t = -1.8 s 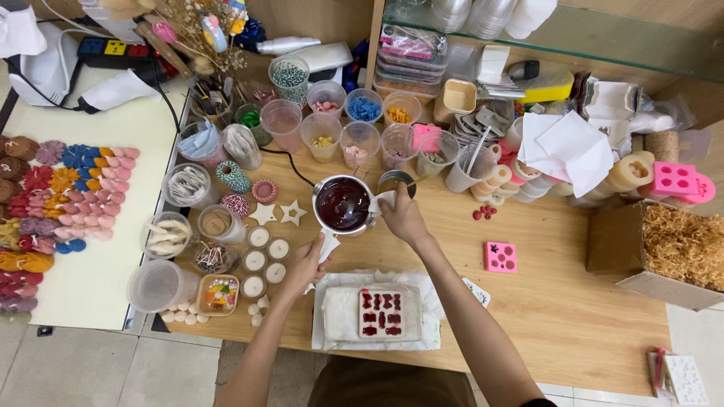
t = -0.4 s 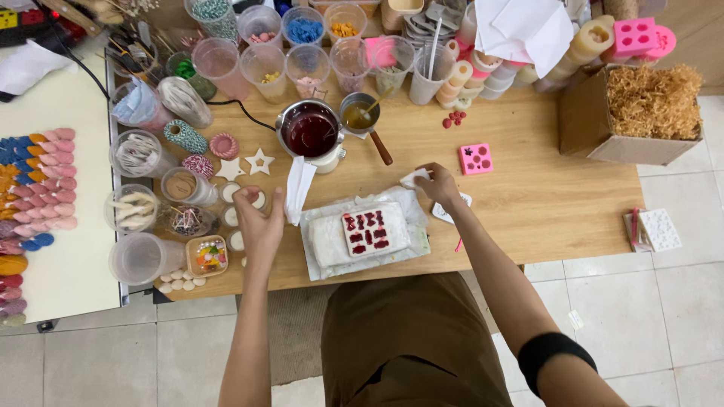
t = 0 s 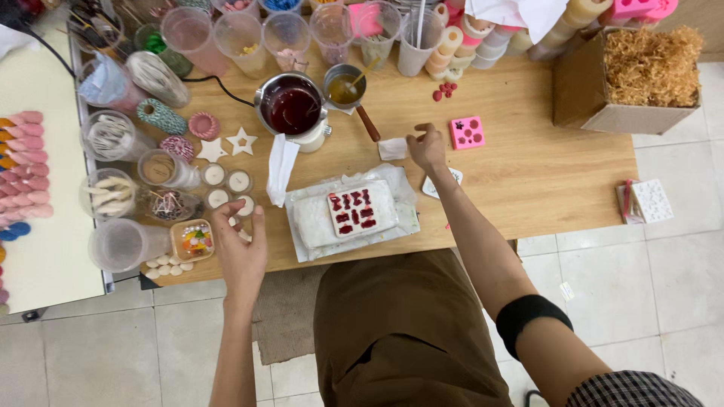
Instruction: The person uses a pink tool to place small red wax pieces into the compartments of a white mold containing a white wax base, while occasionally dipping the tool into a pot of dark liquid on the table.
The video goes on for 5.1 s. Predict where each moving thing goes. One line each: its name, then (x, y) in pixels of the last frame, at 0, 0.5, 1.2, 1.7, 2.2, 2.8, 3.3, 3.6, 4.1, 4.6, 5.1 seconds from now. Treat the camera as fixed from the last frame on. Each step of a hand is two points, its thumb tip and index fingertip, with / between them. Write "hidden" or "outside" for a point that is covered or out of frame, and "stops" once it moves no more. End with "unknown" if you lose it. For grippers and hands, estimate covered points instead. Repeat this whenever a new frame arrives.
thin pink tool: (448, 225) (449, 206) (436, 196) (340, 190) (306, 184) (314, 167) (317, 178) (317, 179) (307, 171) (311, 179) (312, 183)
left hand: (259, 208)/(240, 204) (310, 241)/(301, 236) (337, 252)/(309, 230) (340, 252)/(318, 226) (345, 264)/(325, 231) (345, 262)/(326, 232) (349, 268)/(328, 239) stops
right hand: (411, 138)/(420, 130) (444, 213)/(457, 208) (460, 188)/(449, 187) (376, 175)/(373, 171) (352, 192)/(349, 188) (357, 198)/(358, 197) (355, 209)/(354, 210) (355, 208)/(354, 210) (350, 203)/(352, 202) (353, 207)/(356, 207) (352, 209)/(355, 208)

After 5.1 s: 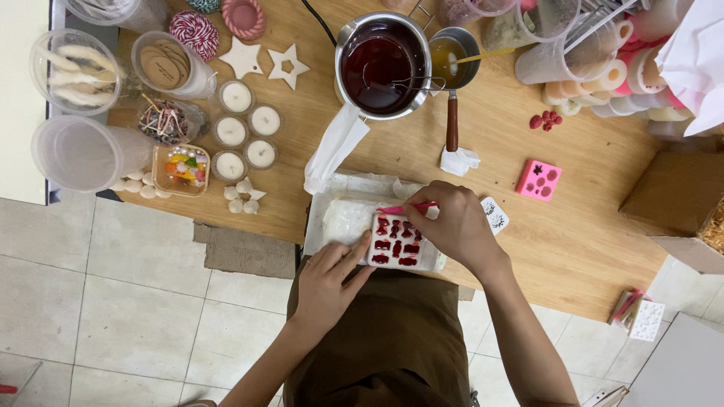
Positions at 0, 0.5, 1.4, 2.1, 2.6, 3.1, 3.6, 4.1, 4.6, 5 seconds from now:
thin pink tool: (406, 208) (407, 204) (407, 197) (430, 189) (448, 197) (412, 206) (398, 210) (395, 210) (397, 209) (406, 217)
left hand: (372, 267)/(368, 232) (376, 269)/(366, 236) (380, 208)/(378, 198) (386, 110)/(386, 101) (378, 80)/(377, 76) (351, 230)/(355, 212) (358, 234)/(360, 217) stops
right hand: (410, 209)/(412, 207) (403, 207)/(405, 201) (404, 201)/(405, 194) (429, 192)/(429, 189) (449, 199)/(449, 194) (413, 209)/(414, 204) (401, 210)/(409, 209) (397, 211)/(404, 211) (399, 212)/(405, 211) (406, 219)/(414, 222)

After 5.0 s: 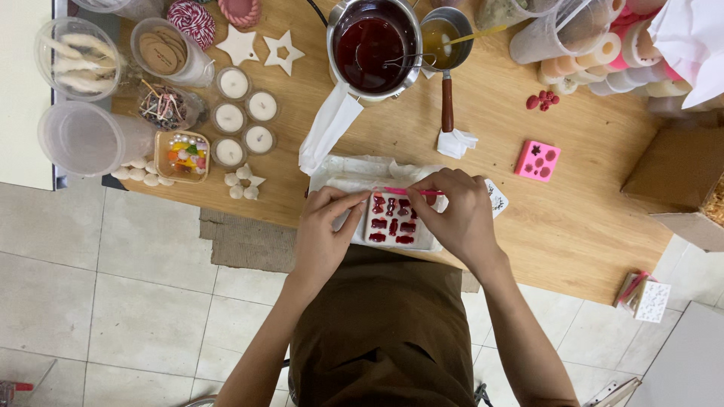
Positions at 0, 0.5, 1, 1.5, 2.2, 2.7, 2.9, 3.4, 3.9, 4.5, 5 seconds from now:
thin pink tool: (411, 191) (444, 205) (448, 208) (443, 193) (450, 173) (438, 174) (438, 173) (435, 175) (436, 176) (439, 176) (445, 174)
left hand: (363, 206)/(368, 192) (370, 216)/(367, 193) (381, 251)/(370, 190) (378, 233)/(368, 181) (388, 225)/(379, 172) (391, 224)/(380, 171) (390, 222)/(379, 169) (393, 222)/(381, 168) (390, 219)/(379, 166) stops
right hand: (411, 193)/(419, 196) (444, 207)/(448, 204) (446, 210)/(450, 207) (444, 198)/(446, 194) (452, 179)/(455, 174) (438, 177)/(441, 175) (436, 176)/(441, 172) (435, 177)/(442, 176) (436, 180)/(443, 178) (436, 182)/(439, 182) (447, 178)/(445, 170)

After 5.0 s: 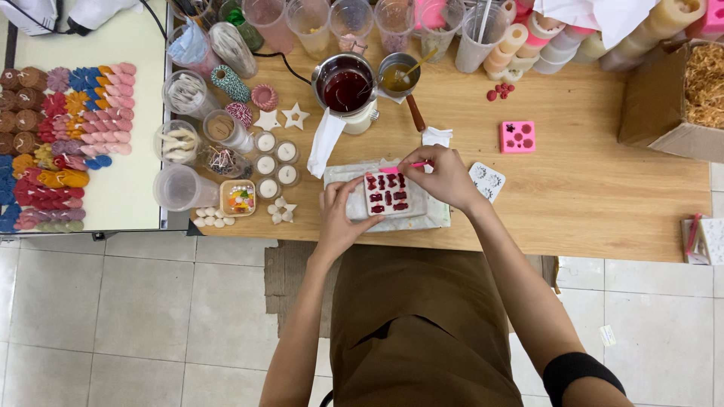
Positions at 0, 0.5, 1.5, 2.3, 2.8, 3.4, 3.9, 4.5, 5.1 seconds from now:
thin pink tool: (403, 167) (391, 87) (381, 91) (377, 95) (385, 94) (380, 92) (372, 91) (376, 97) (400, 119)
right hand: (403, 168)/(403, 166) (392, 89)/(391, 81) (386, 95)/(380, 91) (379, 92)/(389, 95) (388, 91)/(402, 97) (380, 90)/(399, 84) (375, 93)/(376, 90) (382, 98)/(380, 93) (401, 123)/(403, 120)

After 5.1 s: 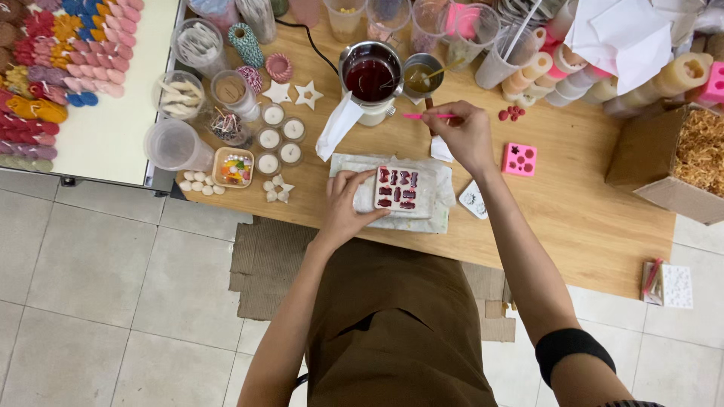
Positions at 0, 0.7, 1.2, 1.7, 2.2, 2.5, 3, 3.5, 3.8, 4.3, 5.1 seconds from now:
thin pink tool: (427, 115) (425, 179) (424, 189) (420, 191) (425, 180) (418, 104) (403, 96) (402, 94) (403, 97) (419, 113) (435, 180)
right hand: (427, 120)/(428, 116) (425, 183)/(425, 177) (423, 191)/(423, 187) (419, 194)/(420, 190) (426, 182)/(428, 179) (417, 107)/(417, 100) (413, 104)/(402, 94) (407, 100)/(402, 92) (411, 103)/(404, 93) (425, 118)/(420, 115) (437, 184)/(438, 180)

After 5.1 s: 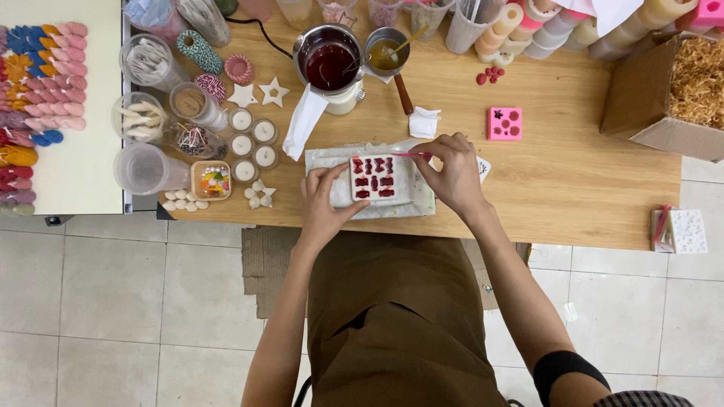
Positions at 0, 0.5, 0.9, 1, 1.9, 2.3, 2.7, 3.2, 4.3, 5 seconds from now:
thin pink tool: (412, 154) (406, 154) (404, 156) (404, 155) (400, 160) (401, 161) (407, 157) (386, 83) (373, 71) (370, 68)
right hand: (415, 157)/(416, 152) (408, 156)/(408, 151) (405, 158)/(405, 153) (406, 158)/(405, 153) (404, 161)/(405, 158) (406, 165)/(405, 160) (409, 160)/(407, 156) (386, 84)/(383, 78) (379, 68)/(372, 63) (373, 61)/(383, 61)

